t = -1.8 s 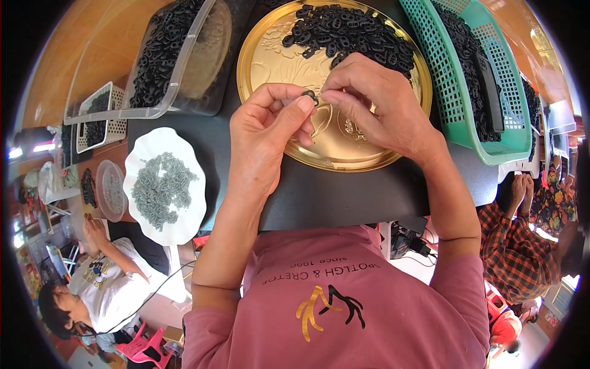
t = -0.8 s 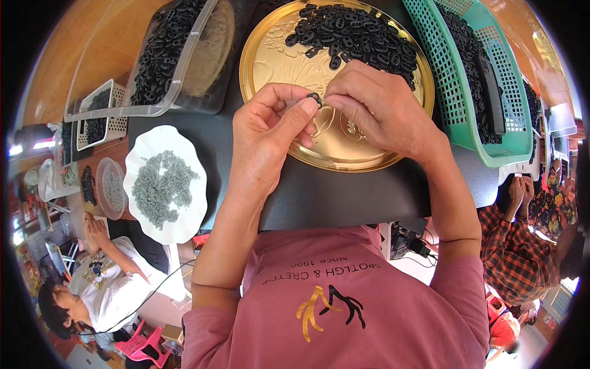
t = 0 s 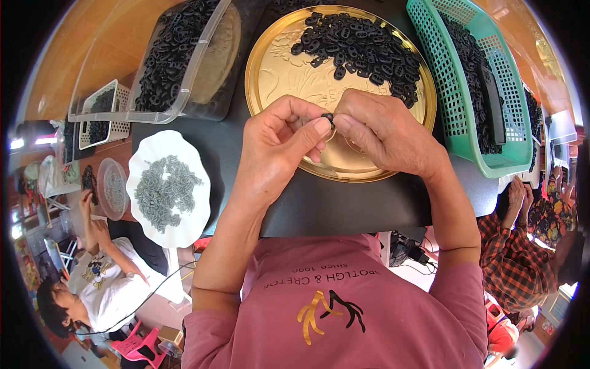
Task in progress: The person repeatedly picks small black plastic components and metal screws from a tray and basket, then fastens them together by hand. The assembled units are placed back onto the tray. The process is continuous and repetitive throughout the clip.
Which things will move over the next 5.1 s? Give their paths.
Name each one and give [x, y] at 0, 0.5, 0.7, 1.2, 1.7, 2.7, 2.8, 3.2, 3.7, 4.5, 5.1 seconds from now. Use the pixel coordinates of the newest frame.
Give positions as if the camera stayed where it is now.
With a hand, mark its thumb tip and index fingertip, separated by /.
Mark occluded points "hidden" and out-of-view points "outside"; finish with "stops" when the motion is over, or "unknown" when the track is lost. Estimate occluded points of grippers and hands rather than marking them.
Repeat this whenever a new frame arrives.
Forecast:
black plastic cord-lock housing: [327, 118] [319, 111] [322, 112] [323, 115] [310, 100] [310, 102] [314, 104] [304, 99] [312, 102] [335, 122] [317, 101]
black plastic oval insert: [339, 72] [339, 72] [339, 72] [339, 72] [339, 72] [329, 74] [328, 73] [333, 74] [334, 86] [335, 91] [336, 95]
small metal spring: [329, 113] [329, 114] [330, 113] hidden hidden hidden hidden hidden hidden [346, 124] [324, 103]
left hand: [325, 124]/[324, 120] [318, 113]/[316, 110] [321, 114]/[319, 110] [321, 119]/[320, 116] [309, 103]/[308, 98] [307, 103]/[310, 95] [310, 106]/[313, 96] [300, 102]/[306, 92] [305, 101]/[310, 92] [334, 126]/[333, 112] [312, 104]/[311, 97]
right hand: [340, 127]/[347, 122] [343, 114]/[345, 111] [342, 113]/[344, 108] [335, 122]/[338, 119] [352, 68]/[358, 70] [337, 78]/[337, 72] [338, 74]/[335, 70] [345, 77]/[340, 71] [344, 89]/[343, 76] [346, 90]/[341, 75] [349, 100]/[339, 82]

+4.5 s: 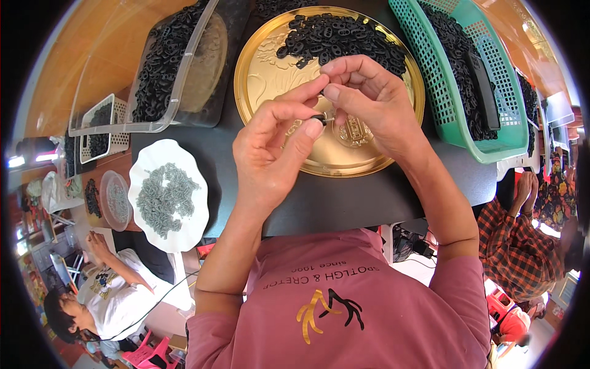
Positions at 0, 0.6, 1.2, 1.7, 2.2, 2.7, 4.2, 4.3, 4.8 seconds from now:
black plastic cord-lock housing: [318, 119] [301, 101] [306, 102] [305, 106] [312, 112] [318, 123] [324, 106] [380, 66] hidden
black plastic oval insert: [315, 89] [316, 93] [309, 97] [305, 100] [309, 104] [316, 115] [325, 101] [382, 62] hidden
small metal spring: [329, 120] [308, 102] hidden hidden hidden hidden hidden hidden hidden
left hand: [317, 123]/[315, 109] [296, 104]/[295, 98] [299, 106]/[299, 101] [302, 109]/[301, 105] [313, 117]/[306, 96] [329, 133]/[315, 109] [322, 130]/[312, 94] [313, 122]/[302, 91] [278, 99]/[283, 92]
right hand: [328, 88]/[323, 74] [331, 97]/[321, 80] [322, 104]/[313, 88] [320, 105]/[312, 90] [328, 104]/[318, 86] [332, 95]/[333, 115] [343, 103]/[335, 110] [396, 69]/[388, 65] [399, 70]/[398, 58]

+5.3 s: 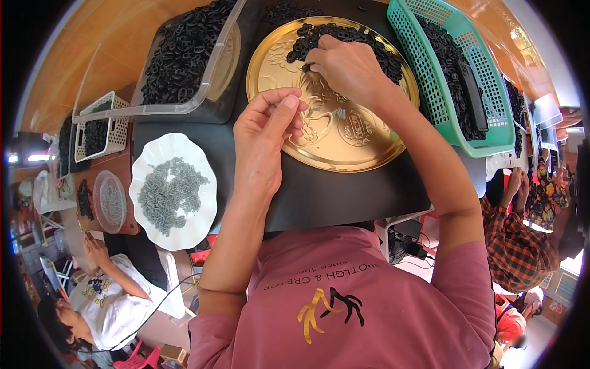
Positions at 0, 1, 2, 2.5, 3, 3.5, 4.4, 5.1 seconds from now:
black plastic cord-lock housing: [307, 68] [278, 94] [279, 91] [278, 91] [287, 93] [311, 97] stops
small metal spring: hidden hidden hidden hidden [309, 97] [312, 99] [318, 104] [324, 96]
left hand: [293, 99]/[298, 93] [274, 93]/[276, 93] [279, 93]/[278, 90] [275, 94]/[275, 91] [293, 98]/[286, 90] [312, 104]/[307, 92] [316, 100]/[310, 92] [310, 97]/[311, 96]
right hand: [321, 67]/[317, 62] [334, 94]/[336, 94] [334, 83]/[336, 78] [330, 93]/[332, 89] [319, 93]/[321, 93] [325, 100]/[316, 113] [326, 107]/[323, 109] [334, 97]/[327, 90]

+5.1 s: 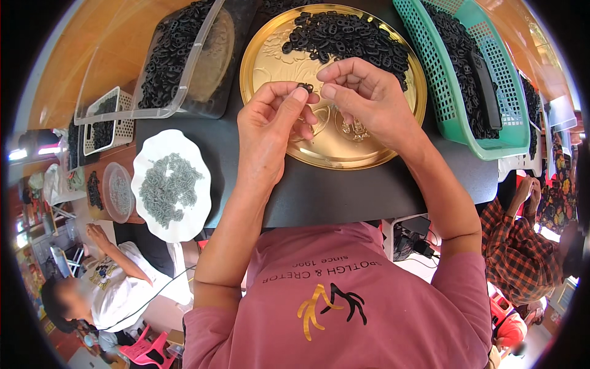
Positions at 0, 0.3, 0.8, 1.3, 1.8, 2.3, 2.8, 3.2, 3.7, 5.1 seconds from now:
black plastic cord-lock housing: [305, 89] [315, 97] [329, 109] [330, 113] [331, 114] [331, 114] [331, 115] [326, 110] [320, 102] [323, 105]
small metal spring: [319, 89] [325, 91] hidden hidden hidden hidden hidden hidden [332, 104] [333, 105]
left hand: [302, 91]/[305, 89] [312, 98]/[315, 99] [324, 108]/[323, 112] [328, 113]/[324, 116] [326, 114]/[325, 116] [327, 115]/[323, 116] [327, 116]/[325, 116] [323, 110]/[321, 113] [315, 103]/[317, 100] [321, 108]/[320, 104]
right hand: [329, 90]/[323, 83] [335, 91]/[327, 84] [338, 102]/[326, 89] [339, 105]/[328, 92] [340, 105]/[328, 91] [342, 104]/[330, 92] [341, 106]/[330, 94] [335, 104]/[327, 94] [341, 99]/[332, 89] [335, 97]/[339, 96]

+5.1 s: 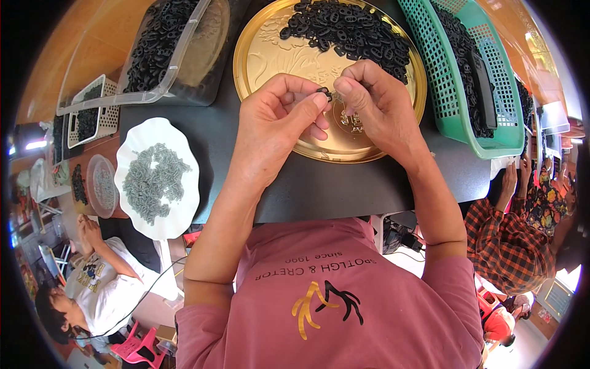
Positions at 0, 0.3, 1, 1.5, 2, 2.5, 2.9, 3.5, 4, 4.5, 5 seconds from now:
black plastic cord-lock housing: [324, 94] [325, 94] [322, 88] [321, 95] [322, 100] [302, 84] [295, 79] [300, 80] [298, 78] [299, 77] [304, 78]
small metal spring: [334, 94] [333, 94] [332, 92] hidden hidden hidden hidden hidden hidden [309, 76] [312, 78]
left hand: [322, 97]/[321, 93] [324, 98]/[321, 93] [317, 91]/[319, 90] [321, 96]/[319, 94] [322, 103]/[321, 101] [297, 86]/[298, 84] [290, 81]/[292, 79] [295, 82]/[297, 75] [294, 78]/[297, 71] [293, 79]/[296, 73] [299, 80]/[299, 78]
right hand: [337, 86]/[340, 86] [332, 90]/[341, 85] [341, 78]/[341, 77] [336, 95]/[340, 89] [332, 100]/[337, 101] [342, 58]/[341, 57] [323, 55]/[326, 50] [335, 63]/[325, 58] [332, 70]/[331, 56] [336, 68]/[328, 62] [334, 70]/[329, 62]

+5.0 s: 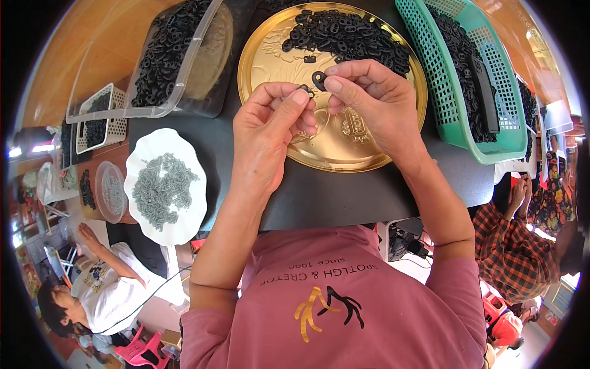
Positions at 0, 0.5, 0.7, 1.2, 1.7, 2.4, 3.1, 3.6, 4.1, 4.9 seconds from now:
black plastic cord-lock housing: [305, 90] [306, 93] [306, 94] [308, 93] [309, 97] [320, 107] [319, 117] [316, 115] [315, 118] hidden
black plastic oval insert: [320, 80] [319, 82] [318, 86] [313, 88] [312, 89] [318, 99] [318, 112] [316, 112] [314, 114] hidden
left hand: [300, 93]/[301, 91] [301, 95]/[302, 92] [302, 96]/[303, 93] [303, 96]/[304, 94] [305, 99]/[306, 96] [328, 118]/[317, 89] [327, 125]/[316, 107] [324, 125]/[314, 103] [327, 130]/[317, 99] unknown
right hand: [333, 83]/[329, 74] [333, 85]/[328, 75] [331, 87]/[326, 77] [326, 91]/[323, 82] [324, 92]/[322, 87] [333, 91]/[332, 105] [329, 104]/[332, 122] [329, 101]/[328, 123] [332, 107]/[324, 123] [395, 80]/[393, 71]

